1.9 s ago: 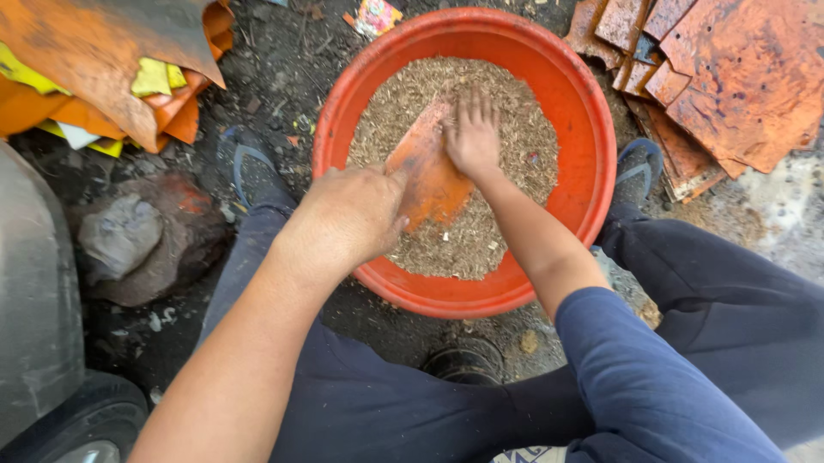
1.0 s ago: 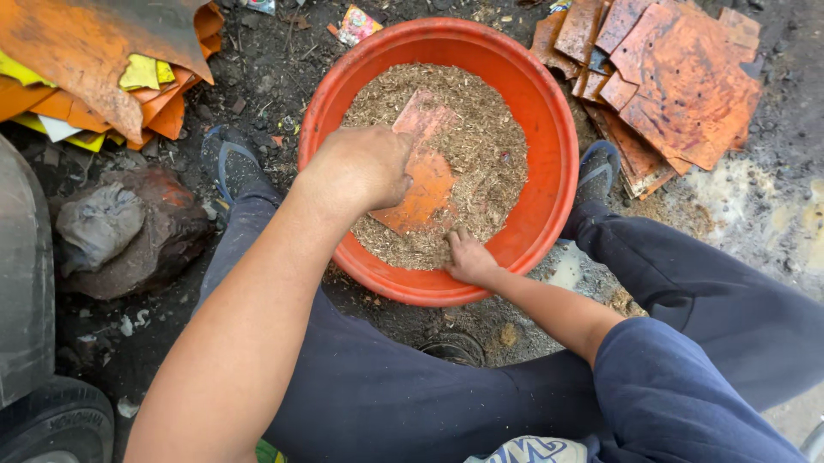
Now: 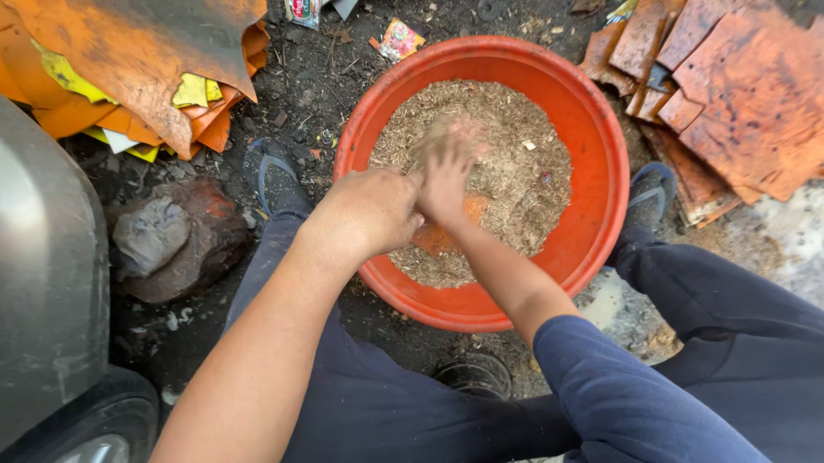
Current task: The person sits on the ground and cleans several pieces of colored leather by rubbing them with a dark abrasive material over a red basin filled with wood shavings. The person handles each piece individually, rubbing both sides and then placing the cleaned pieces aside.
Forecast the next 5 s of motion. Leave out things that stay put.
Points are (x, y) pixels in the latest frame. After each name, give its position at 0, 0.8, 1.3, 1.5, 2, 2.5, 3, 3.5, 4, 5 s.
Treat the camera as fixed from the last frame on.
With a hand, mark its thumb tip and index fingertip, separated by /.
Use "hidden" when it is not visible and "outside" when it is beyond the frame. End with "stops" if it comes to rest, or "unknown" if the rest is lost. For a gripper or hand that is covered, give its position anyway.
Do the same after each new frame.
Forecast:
left hand: (412, 226)/(400, 199) (415, 207)/(410, 189) (403, 223)/(405, 208) (413, 217)/(413, 195) (399, 222)/(404, 209) (416, 219)/(408, 207) (405, 221)/(401, 209) (408, 224)/(405, 205) (404, 224)/(402, 209) (411, 219)/(411, 210)
right hand: (415, 170)/(432, 140) (416, 229)/(414, 205) (463, 122)/(473, 92) (403, 221)/(404, 186) (467, 205)/(453, 187) (390, 264)/(385, 240) (491, 177)/(495, 159) (444, 274)/(431, 248) (485, 274)/(500, 234) (449, 279)/(451, 260)

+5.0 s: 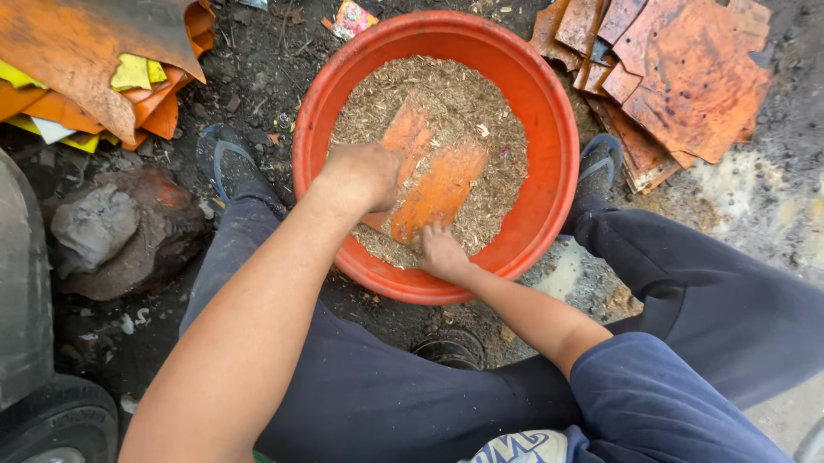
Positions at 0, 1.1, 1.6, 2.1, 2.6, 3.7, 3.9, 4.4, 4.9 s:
left hand: (382, 185)/(381, 177) (383, 186)/(384, 175) (392, 185)/(395, 172) (401, 183)/(403, 162) (387, 177)/(393, 163) (387, 190)/(379, 172) (395, 186)/(383, 167) (396, 186)/(388, 167) (389, 177)/(383, 157)
right hand: (424, 254)/(425, 236) (460, 167)/(459, 162) (433, 187)/(464, 164) (386, 242)/(380, 204) (453, 240)/(453, 222) (410, 159)/(416, 114) (421, 227)/(410, 197) (429, 247)/(431, 211) (459, 155)/(475, 119)

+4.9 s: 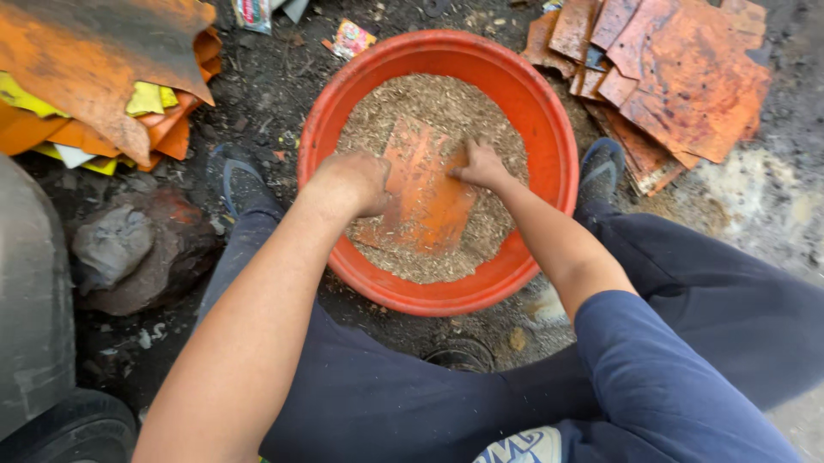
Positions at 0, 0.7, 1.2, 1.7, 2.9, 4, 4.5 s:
stained rectangular orange leather piece: (422, 186) (451, 102) (420, 177) stops
left hand: (383, 202)/(377, 182) (372, 205)/(365, 183) (335, 201)/(335, 183) (342, 209)/(332, 188) (379, 213)/(373, 183) (377, 211)/(370, 172) (373, 212)/(368, 180)
right hand: (455, 175)/(469, 141) (512, 108)/(514, 99) (423, 259)/(421, 241) (413, 276)/(414, 267) (381, 234)/(383, 200) (396, 252)/(394, 218) (396, 243)/(399, 208)

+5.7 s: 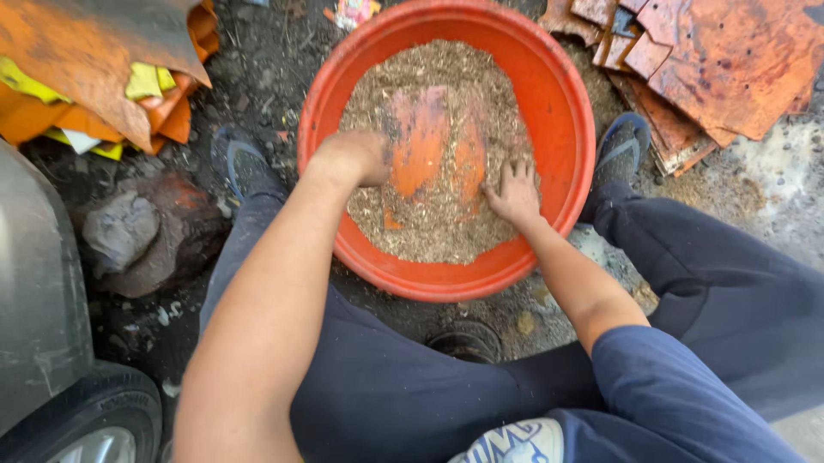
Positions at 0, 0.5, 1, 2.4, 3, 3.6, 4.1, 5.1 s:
stained rectangular orange leather piece: (435, 154) (443, 146) (446, 140) (443, 138) (449, 117) (458, 119) (456, 121) (471, 134)
left hand: (379, 178)/(375, 165) (410, 214)/(399, 214) (403, 207)/(400, 185) (382, 159)/(384, 161) (381, 123)/(396, 149) (386, 108)/(415, 95) (402, 110)/(413, 100) (421, 121)/(446, 108)
right hand: (488, 192)/(508, 176) (506, 153)/(507, 138) (389, 114)/(384, 81) (409, 142)/(412, 105) (431, 91)/(432, 74) (420, 117)/(417, 91) (425, 127)/(417, 104) (433, 108)/(443, 76)

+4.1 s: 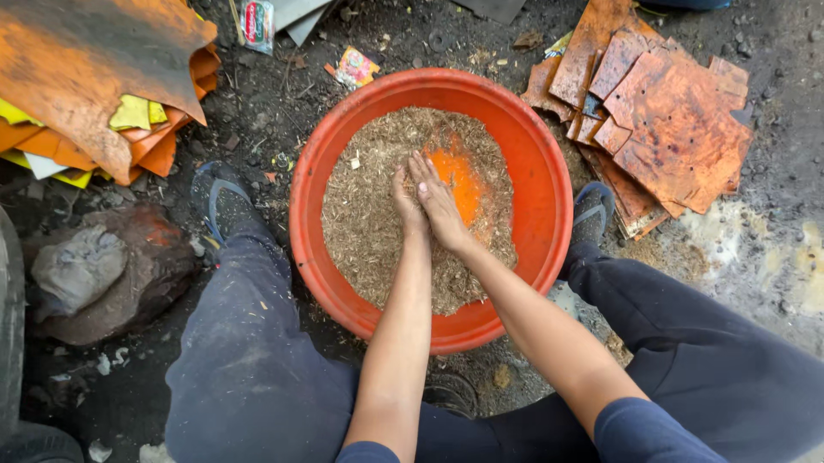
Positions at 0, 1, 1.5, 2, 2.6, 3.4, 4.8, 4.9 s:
stained rectangular orange leather piece: (453, 188) (468, 199) (465, 219) (473, 227) (489, 213) (450, 209) (460, 220) (457, 221)
left hand: (400, 172)/(409, 161) (416, 182)/(440, 169) (422, 185)/(442, 178) (429, 184)/(446, 177) (462, 182)/(464, 181) (433, 205)/(433, 178) (454, 218)/(458, 192) (452, 212)/(452, 199)
right hand: (422, 191)/(413, 166) (432, 174)/(440, 143) (444, 162)/(455, 137) (439, 147)/(457, 123) (509, 175)/(511, 171) (497, 216)/(504, 210) (479, 122)/(472, 123) (467, 139)/(472, 125)

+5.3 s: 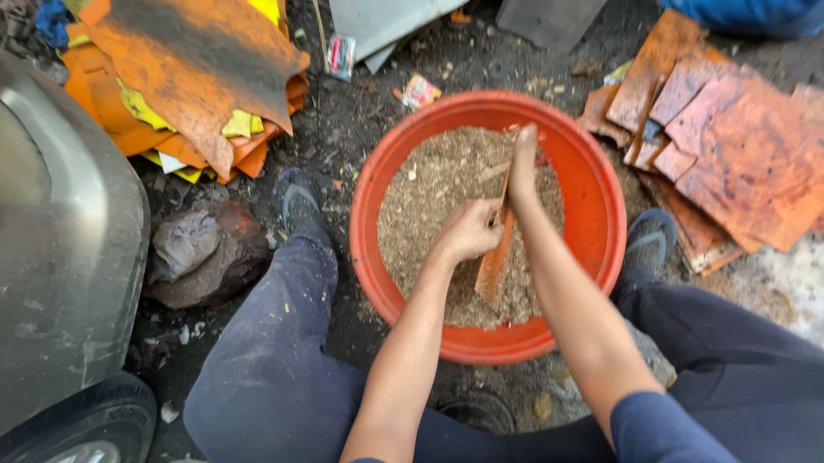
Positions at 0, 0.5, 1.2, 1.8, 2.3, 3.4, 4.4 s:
stained rectangular orange leather piece: (500, 229) (497, 229) (483, 223) (513, 228) (520, 220) (551, 233) (508, 218)
left hand: (497, 226)/(504, 214) (484, 222)/(494, 196) (482, 233)/(478, 208) (507, 230)/(510, 226) (512, 219)/(516, 214) (543, 232)/(549, 214) (497, 220)/(504, 203)
right hand: (530, 129)/(529, 120) (545, 145)/(539, 149) (532, 204)/(534, 195) (515, 177)/(527, 175) (527, 162)/(533, 162) (567, 111)/(570, 118) (499, 174)/(502, 173)

